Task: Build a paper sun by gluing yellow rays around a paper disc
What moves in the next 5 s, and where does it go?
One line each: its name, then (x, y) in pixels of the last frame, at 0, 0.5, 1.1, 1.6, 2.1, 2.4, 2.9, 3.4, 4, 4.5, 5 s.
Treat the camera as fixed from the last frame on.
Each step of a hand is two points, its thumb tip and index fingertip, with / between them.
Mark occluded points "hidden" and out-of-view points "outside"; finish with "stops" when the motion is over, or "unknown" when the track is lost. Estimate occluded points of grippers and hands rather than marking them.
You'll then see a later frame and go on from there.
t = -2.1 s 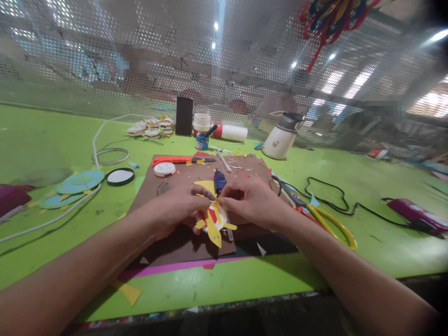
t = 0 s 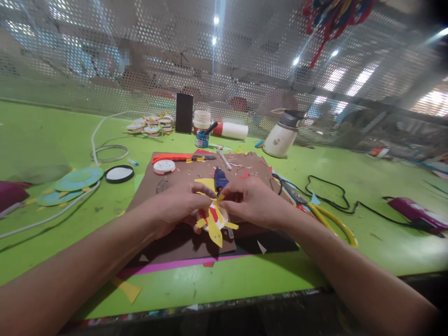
white and red paper disc with yellow rays: (216, 217) (216, 218) (215, 219) (215, 218) (214, 217) (213, 212) (211, 209) (211, 208) (211, 210) (206, 203) (208, 203)
left hand: (214, 209)/(218, 198) (215, 210)/(219, 199) (211, 210)/(219, 199) (211, 211)/(220, 201) (211, 209)/(217, 196) (213, 204)/(215, 191) (211, 202)/(213, 191) (207, 202)/(211, 196) (209, 204)/(215, 197) (207, 198)/(212, 191) (213, 196)/(216, 181)
right hand: (224, 203)/(220, 208) (223, 204)/(221, 207) (223, 205)/(218, 207) (222, 205)/(218, 209) (225, 195)/(219, 200) (227, 183)/(229, 193) (224, 193)/(222, 196) (224, 195)/(223, 200) (223, 206)/(221, 211) (231, 190)/(226, 196) (229, 184)/(227, 191)

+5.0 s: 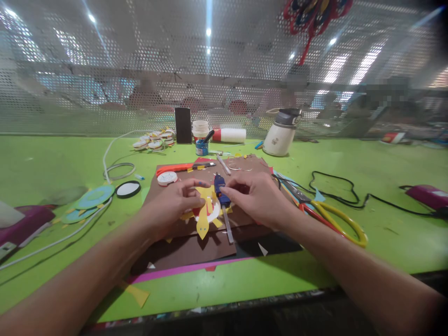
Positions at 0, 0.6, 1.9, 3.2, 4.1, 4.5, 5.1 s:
white and red paper disc with yellow rays: (206, 210) (204, 217) (211, 195) (210, 191) (211, 195) stops
left hand: (209, 203)/(213, 188) (208, 205)/(214, 187) (209, 200)/(209, 194) (209, 194)/(210, 186) (206, 199)/(209, 193) (205, 198)/(207, 193) (207, 196)/(206, 196)
right hand: (224, 190)/(224, 197) (208, 215)/(205, 186) (215, 193)/(215, 181) (229, 171)/(222, 173) (224, 187)/(226, 196) (226, 191)/(226, 199) (222, 187)/(224, 196)

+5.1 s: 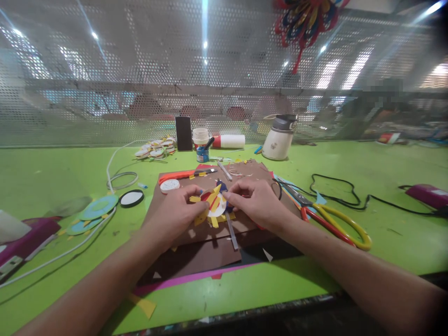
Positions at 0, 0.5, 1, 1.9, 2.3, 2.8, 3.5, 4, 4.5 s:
white and red paper disc with yellow rays: (214, 203) (214, 203) (214, 204) (214, 205) (214, 205) (214, 203) (216, 210) (199, 193) hidden
blue hot glue gun: (223, 191) (223, 191) (223, 191) (223, 191) (223, 191) (223, 191) (223, 191) (223, 191) (228, 200)
left hand: (211, 203)/(209, 203) (210, 205)/(209, 202) (212, 204)/(210, 202) (210, 205)/(208, 204) (212, 206)/(210, 199) (216, 208)/(214, 198) (219, 213)/(214, 201) (203, 198)/(203, 190) unknown
right hand: (225, 194)/(227, 202) (228, 199)/(229, 205) (226, 194)/(227, 201) (225, 186)/(229, 200) (236, 172)/(237, 189) (233, 183)/(232, 189) (235, 186)/(234, 192) (242, 196)/(230, 194) (245, 205)/(231, 195)

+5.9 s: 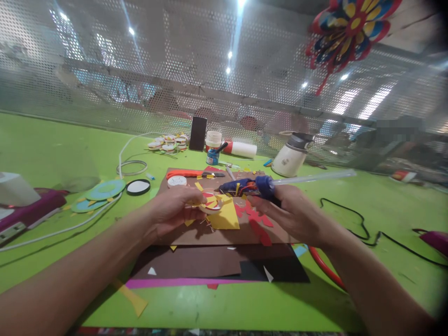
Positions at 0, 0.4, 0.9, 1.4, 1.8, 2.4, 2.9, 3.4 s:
right hand: (251, 196)/(262, 211) (248, 197)/(250, 205) (247, 199)/(250, 206) (246, 201)/(257, 212) (246, 201)/(254, 209) stops

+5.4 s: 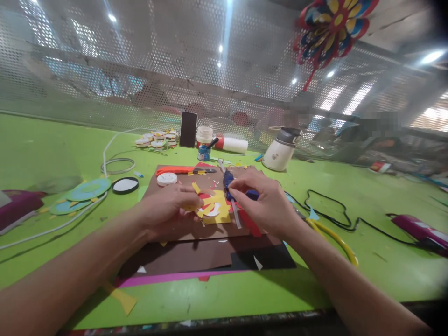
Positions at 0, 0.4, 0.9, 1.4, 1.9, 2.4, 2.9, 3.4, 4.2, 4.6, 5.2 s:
white and red paper disc with yellow rays: (209, 206) (212, 209) (211, 218) (211, 225) (210, 224) (213, 218) (214, 212) stops
left hand: (209, 208)/(209, 199) (213, 209)/(214, 207) (217, 217)/(220, 214) (221, 222)/(225, 219) (223, 220)/(224, 214) (219, 217)/(224, 207) (217, 212)/(227, 201) (217, 212)/(223, 207) (217, 211)/(227, 203) (218, 210)/(226, 203) (223, 213)/(229, 205)
right hand: (235, 190)/(230, 192) (231, 195)/(227, 197) (223, 219)/(214, 222) (219, 230)/(212, 230) (218, 227)/(212, 229) (227, 200)/(222, 204) (222, 198)/(223, 198) (225, 197)/(225, 200) (223, 198)/(225, 202) (225, 199)/(226, 202) (226, 199)/(230, 205)

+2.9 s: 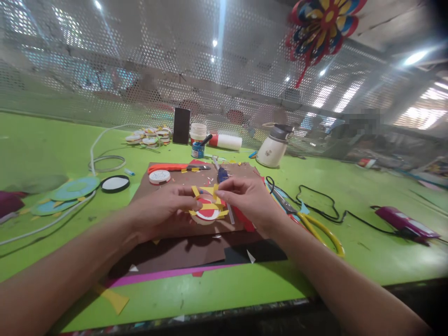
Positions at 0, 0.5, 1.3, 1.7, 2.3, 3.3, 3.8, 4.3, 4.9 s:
small yellow paper strip: (216, 191) (216, 192) (216, 194) (216, 194) (217, 196) (218, 202) stops
left hand: (210, 209)/(220, 198) (210, 209)/(216, 203) (210, 207)/(220, 199) (211, 207)/(219, 199) (215, 209)/(222, 201) (212, 215)/(212, 212) (211, 215)/(210, 211) (215, 216)/(211, 210) (214, 213)/(212, 208)
right hand: (215, 194)/(216, 195) (218, 193)/(218, 196) (216, 194)/(218, 198) (218, 195)/(220, 199) (219, 196)/(223, 201) (219, 198)/(221, 202) (219, 199)/(221, 205) stops

